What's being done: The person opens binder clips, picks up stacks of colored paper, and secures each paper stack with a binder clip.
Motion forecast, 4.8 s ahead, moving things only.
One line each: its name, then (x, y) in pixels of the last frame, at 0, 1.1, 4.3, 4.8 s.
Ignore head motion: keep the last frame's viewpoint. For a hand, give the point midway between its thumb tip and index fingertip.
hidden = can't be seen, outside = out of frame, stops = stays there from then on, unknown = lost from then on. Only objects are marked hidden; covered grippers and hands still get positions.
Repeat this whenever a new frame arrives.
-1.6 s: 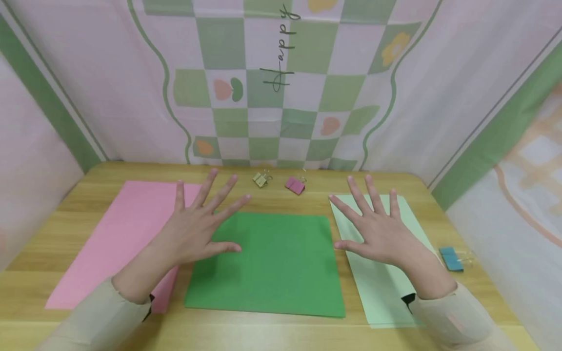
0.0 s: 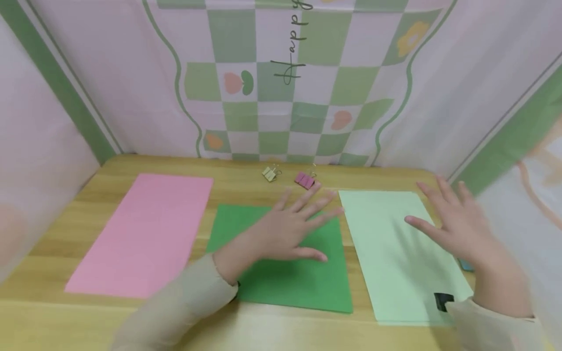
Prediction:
left hand: (346, 234) (386, 254) unknown
right hand: (423, 197) (471, 207) unknown

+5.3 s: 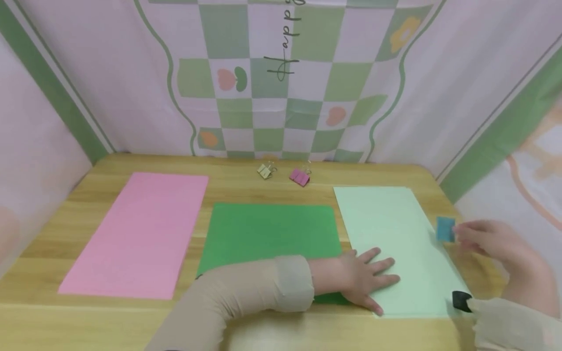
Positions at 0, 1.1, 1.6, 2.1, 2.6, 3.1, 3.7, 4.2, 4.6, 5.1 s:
blue binder clip: (446, 229) (459, 207) (462, 207) (459, 208) (455, 211) (454, 213) (456, 214) (457, 214) stops
left hand: (407, 296) (406, 296) (393, 256) (371, 207) (373, 202) (368, 198) (365, 200) (358, 195) (364, 195) (366, 187)
right hand: (469, 229) (483, 213) (484, 212) (480, 212) (477, 214) (476, 215) (477, 217) stops

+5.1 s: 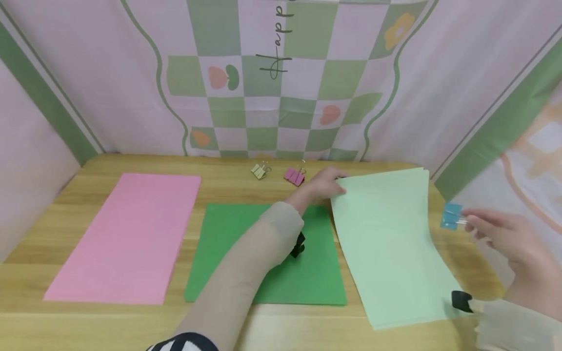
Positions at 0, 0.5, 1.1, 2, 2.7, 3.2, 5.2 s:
blue binder clip: (451, 216) (451, 217) (446, 217) (437, 217) (434, 219) (440, 226) (438, 235)
light green paper stack: (391, 246) (390, 244) (390, 243) (392, 244) (391, 246) (395, 251) (399, 261)
right hand: (474, 216) (472, 209) (466, 211) (460, 209) (457, 214) (453, 228) (451, 237)

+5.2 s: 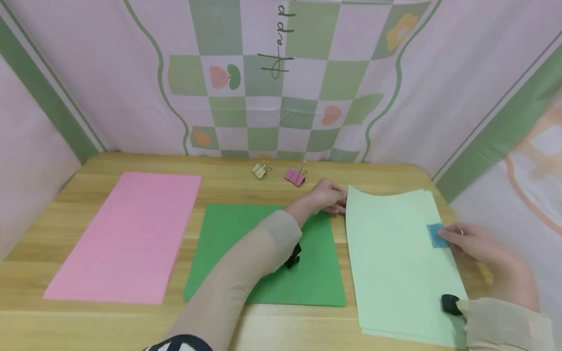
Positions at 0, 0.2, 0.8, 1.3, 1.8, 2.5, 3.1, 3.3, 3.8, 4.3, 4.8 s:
light green paper stack: (400, 261) (402, 263) (399, 264) (399, 253) (399, 239) stops
left hand: (359, 196) (359, 197) (358, 192) (363, 198) (295, 208) (259, 224) (257, 240) (261, 244) unknown

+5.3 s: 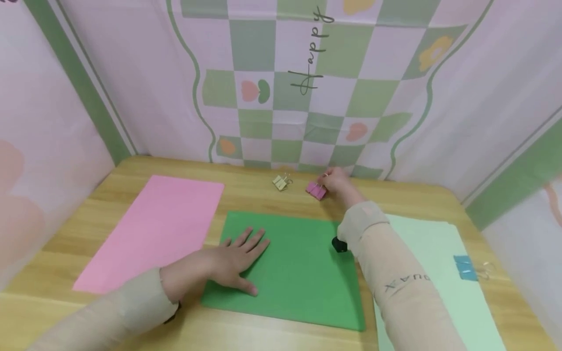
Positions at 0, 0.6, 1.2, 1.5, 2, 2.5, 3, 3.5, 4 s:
pink binder clip: (316, 190) (321, 185) (328, 185) (335, 191) (341, 196) (340, 199) (353, 198) (356, 199) (352, 209)
right hand: (332, 182) (337, 174) (347, 175) (354, 180) (363, 186) (365, 193) (372, 194) (373, 197) (370, 207)

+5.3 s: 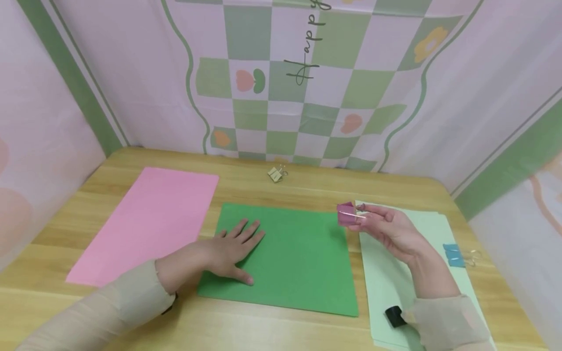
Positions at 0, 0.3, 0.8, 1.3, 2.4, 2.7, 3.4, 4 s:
pink binder clip: (347, 214) (357, 209) (364, 207) (363, 207) (376, 212) (377, 216) stops
right hand: (371, 215) (379, 210) (385, 210) (388, 212) (402, 219) (402, 223) stops

